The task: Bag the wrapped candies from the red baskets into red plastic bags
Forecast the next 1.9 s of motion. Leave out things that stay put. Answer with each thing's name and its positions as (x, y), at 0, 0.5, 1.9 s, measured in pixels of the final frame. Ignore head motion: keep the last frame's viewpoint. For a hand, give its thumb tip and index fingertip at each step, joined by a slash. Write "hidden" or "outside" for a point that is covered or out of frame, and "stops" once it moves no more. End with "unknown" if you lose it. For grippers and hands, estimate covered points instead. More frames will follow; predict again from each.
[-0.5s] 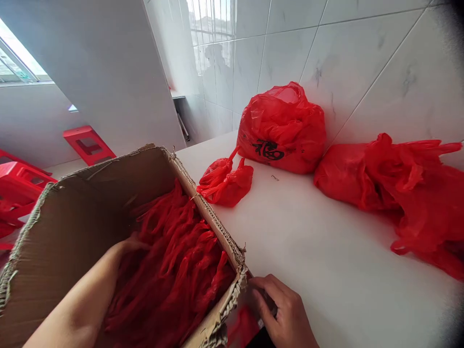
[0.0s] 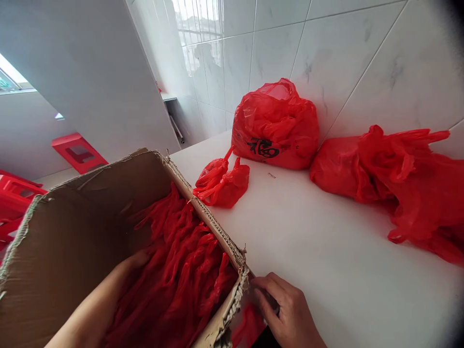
right hand: (258, 293)/(249, 289) (253, 292)/(237, 266) (255, 287)/(238, 267)

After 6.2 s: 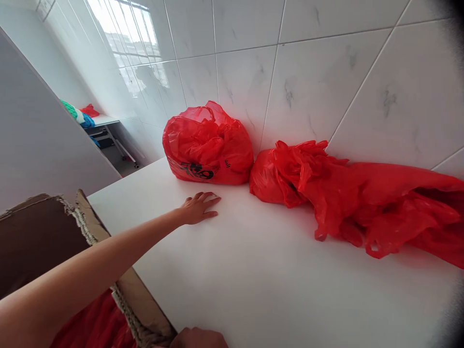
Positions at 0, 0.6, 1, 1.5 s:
left hand: (218, 213)/(220, 198) (226, 224)/(221, 203) (327, 281)/(308, 236) outside

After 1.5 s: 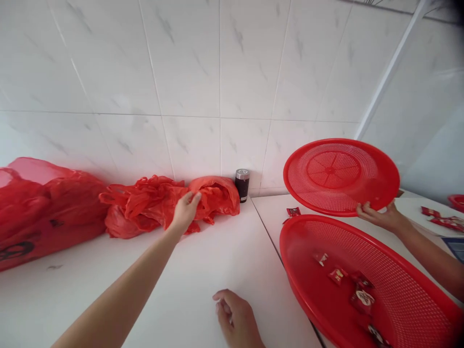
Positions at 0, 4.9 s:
handful of wrapped candies: (352, 285) (263, 237)
left hand: (201, 193)/(202, 196) (141, 328)/(156, 302)
right hand: (218, 305)/(212, 302) (260, 262)/(247, 247)

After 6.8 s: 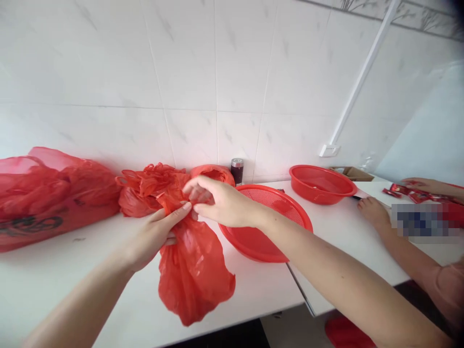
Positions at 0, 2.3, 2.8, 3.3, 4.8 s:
thin red plastic bag: (193, 266) hidden (189, 242) (204, 257) (194, 273)

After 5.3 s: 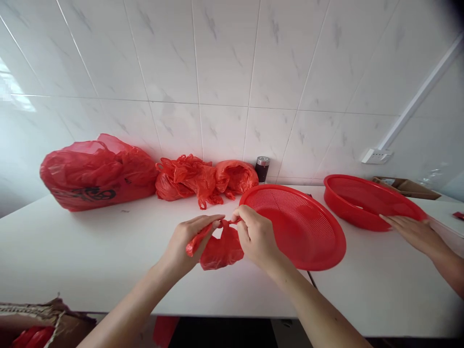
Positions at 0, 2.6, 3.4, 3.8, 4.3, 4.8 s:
thin red plastic bag: (220, 247) hidden hidden hidden (85, 246) (85, 246)
thin red plastic bag: hidden hidden (237, 203) (255, 207) (219, 244) (217, 270)
red perforated plastic basket: (292, 227) hidden (318, 223) stops
left hand: (215, 226)/(223, 221) (222, 175)/(227, 169) (226, 200)/(237, 187) (231, 182)/(235, 174) (205, 233)/(201, 241) (203, 252)/(203, 246)

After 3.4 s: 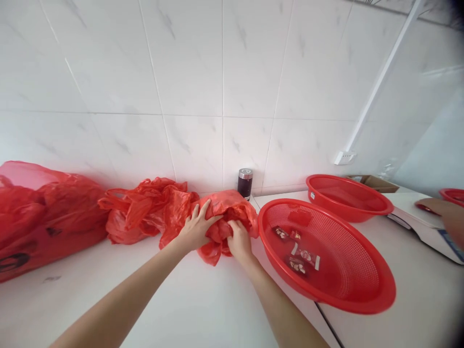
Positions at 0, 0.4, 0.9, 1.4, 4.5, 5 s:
thin red plastic bag: (223, 235) (247, 246) (204, 329) outside outside outside
handful of wrapped candies: (297, 251) (297, 251) (297, 251) (297, 251) (253, 330) hidden
left hand: (209, 235)/(221, 214) (213, 210)/(216, 198) (178, 320)/(175, 331) outside/(178, 339) unknown
right hand: (232, 234)/(226, 224) (254, 262)/(250, 246) (293, 288)/(283, 286) outside outside/(303, 335) (354, 296)/(324, 286)

